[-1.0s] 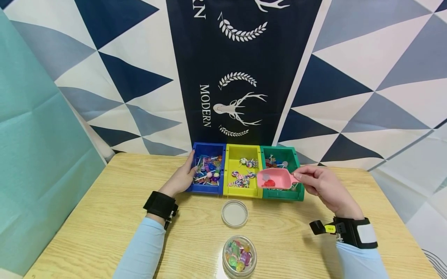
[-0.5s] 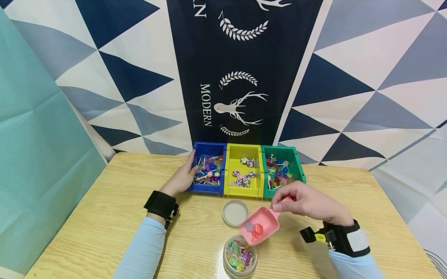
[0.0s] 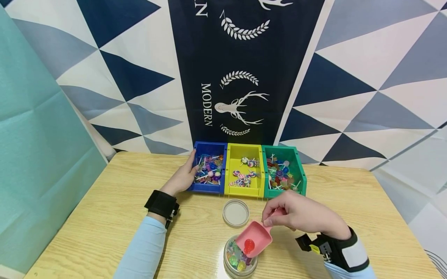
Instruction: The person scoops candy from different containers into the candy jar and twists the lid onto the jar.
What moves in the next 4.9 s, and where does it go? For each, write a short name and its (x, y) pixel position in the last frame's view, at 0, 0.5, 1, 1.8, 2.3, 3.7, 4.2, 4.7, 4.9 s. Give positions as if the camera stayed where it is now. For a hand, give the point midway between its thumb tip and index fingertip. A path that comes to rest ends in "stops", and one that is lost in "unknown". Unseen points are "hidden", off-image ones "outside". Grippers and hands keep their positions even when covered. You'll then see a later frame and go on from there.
pink plastic scoop: (257, 236) (278, 194) (289, 167) (287, 163) (285, 165) (283, 175) (282, 178) (288, 173) (289, 171)
red and pale candies: (249, 246) (241, 251) stops
right hand: (272, 224) (297, 188) (302, 165) (298, 162) (298, 165) (297, 176) (295, 180) (303, 179) (306, 178)

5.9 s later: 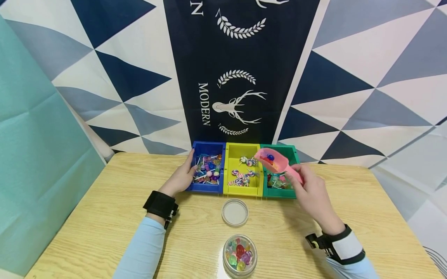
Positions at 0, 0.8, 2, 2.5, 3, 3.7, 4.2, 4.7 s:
pink plastic scoop: (277, 164) (261, 210) (255, 240) (265, 231) (285, 190) (284, 167) (278, 167) (277, 169)
bunch of blue, orange and purple candies: (272, 160) (254, 214) (238, 252) stops
right hand: (296, 173) (280, 200) (270, 229) (282, 221) (303, 188) (298, 164) (295, 166) (293, 168)

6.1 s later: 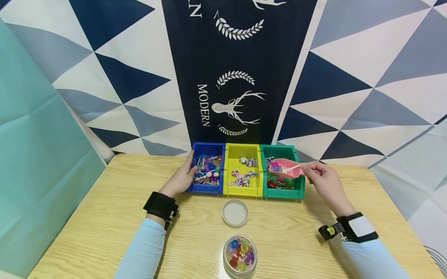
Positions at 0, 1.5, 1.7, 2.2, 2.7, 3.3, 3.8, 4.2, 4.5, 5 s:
pink plastic scoop: (288, 169) (264, 240) (264, 238) (255, 246) (278, 179) (288, 180) (283, 180) stops
white lollipop with purple candies: (277, 167) (244, 257) stops
right hand: (312, 170) (281, 229) (281, 229) (273, 234) (299, 185) (303, 185) (300, 188) (299, 191) (269, 205) (233, 220)

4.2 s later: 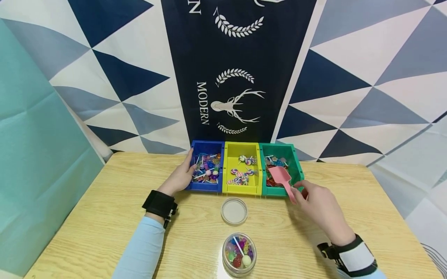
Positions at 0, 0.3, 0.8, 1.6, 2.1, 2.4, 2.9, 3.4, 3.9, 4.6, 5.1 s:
round jar lid: (234, 211) (234, 211) (233, 212) (249, 220) (254, 215) (257, 212) (242, 226) (236, 247) stops
right hand: (298, 189) (268, 203) (232, 218) (251, 224) (257, 220) (260, 213) (258, 237) (257, 263) (260, 267) (244, 263) (241, 262)

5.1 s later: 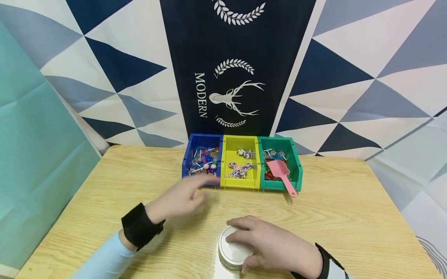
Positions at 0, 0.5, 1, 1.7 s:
left hand: (223, 186) (244, 247) (244, 249) unknown

